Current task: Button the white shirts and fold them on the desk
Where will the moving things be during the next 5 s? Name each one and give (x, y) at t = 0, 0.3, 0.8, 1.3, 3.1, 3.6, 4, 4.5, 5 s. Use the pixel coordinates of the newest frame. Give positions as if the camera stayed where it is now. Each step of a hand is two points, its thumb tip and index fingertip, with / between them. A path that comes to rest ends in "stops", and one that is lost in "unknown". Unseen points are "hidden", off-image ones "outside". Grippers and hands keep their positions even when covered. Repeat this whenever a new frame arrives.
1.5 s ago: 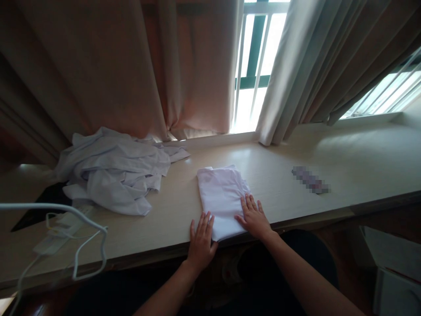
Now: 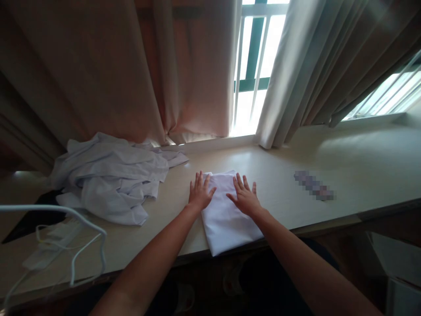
white shirt: (228, 212) (226, 213) (227, 205) (223, 217) (216, 211) (214, 203) (211, 204) (210, 195) (210, 182)
left hand: (215, 188)/(209, 175) (217, 186)/(210, 176) (217, 182)/(211, 171) (214, 190)/(209, 178) (191, 217)/(191, 225) unknown
right hand: (228, 196)/(234, 179) (226, 185)/(231, 175) (226, 182)/(232, 172) (225, 189)/(232, 178) (238, 218)/(234, 217) (234, 193)/(238, 188) (212, 206)/(216, 190) (213, 195)/(217, 182) (212, 180)/(216, 170)

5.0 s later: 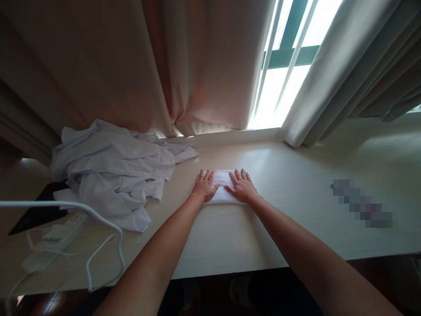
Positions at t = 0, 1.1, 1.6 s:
white shirt: (223, 187) (227, 209) (236, 231)
left hand: (219, 185)/(214, 173) (219, 206)/(218, 190) (199, 209)/(202, 197)
right hand: (226, 187)/(232, 172) (233, 211)/(239, 194) (234, 256)/(235, 227)

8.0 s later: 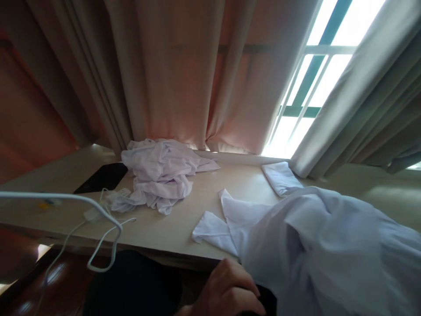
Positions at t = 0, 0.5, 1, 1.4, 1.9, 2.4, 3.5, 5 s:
white shirt: (309, 246) (266, 246) (254, 248) (250, 244) (258, 242) (260, 242) (246, 252) (250, 248)
left hand: outside/(264, 304) (225, 240)/(227, 235) (207, 240)/(213, 246) (218, 276)/(212, 259) (231, 270)/(227, 256) (233, 259)/(235, 265) (194, 249)/(195, 255) (195, 258)/(191, 259)

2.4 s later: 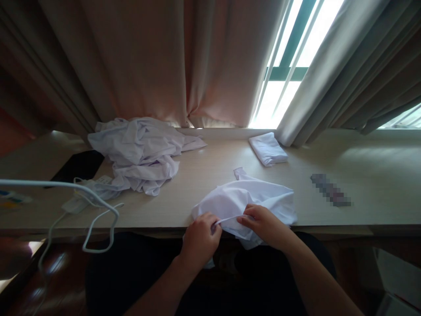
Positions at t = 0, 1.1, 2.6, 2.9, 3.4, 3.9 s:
white shirt: (242, 206) (230, 216) (233, 213) (229, 213) (225, 210) (223, 204)
left hand: (218, 224)/(220, 229) (180, 221)/(182, 226) (179, 229)/(176, 231) (179, 216)/(176, 215) (174, 198)/(171, 198) (161, 166)/(154, 167)
right hand: (238, 218)/(248, 228) (260, 219)/(259, 222) (261, 222)/(266, 229) (252, 235)/(252, 224) (252, 208)/(250, 211) (264, 188)/(266, 192)

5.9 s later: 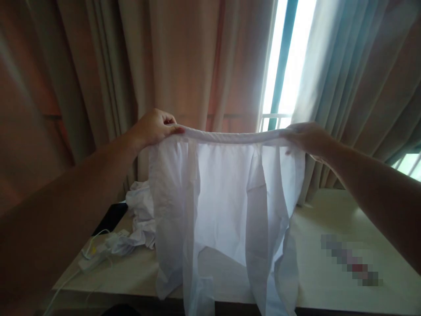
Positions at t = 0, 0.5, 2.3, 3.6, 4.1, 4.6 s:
white shirt: (227, 206) (226, 225) (226, 268) stops
left hand: (186, 131)/(176, 133) (181, 157)/(177, 161) (187, 240)/(184, 250) (194, 246)/(193, 238) (200, 253)/(199, 253) (202, 250)/(195, 254)

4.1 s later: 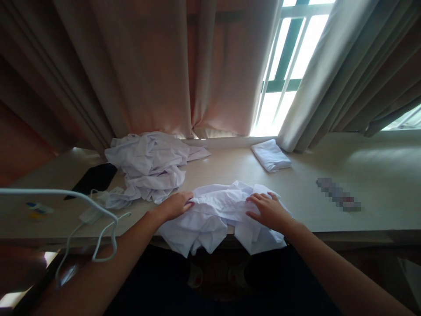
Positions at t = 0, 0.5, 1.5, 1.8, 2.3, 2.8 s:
white shirt: (225, 213) (222, 214) (224, 216) (229, 225) (232, 222) (235, 225)
left hand: (194, 204)/(192, 205) (194, 204)/(188, 207) (184, 229)/(183, 219) (253, 221)/(240, 217) (257, 179)/(255, 188) (256, 195)/(262, 190)
right hand: (251, 212)/(247, 202) (245, 216)/(241, 210) (266, 207)/(267, 208) (257, 206)/(256, 206) (249, 213)/(258, 205) (258, 206)/(256, 212)

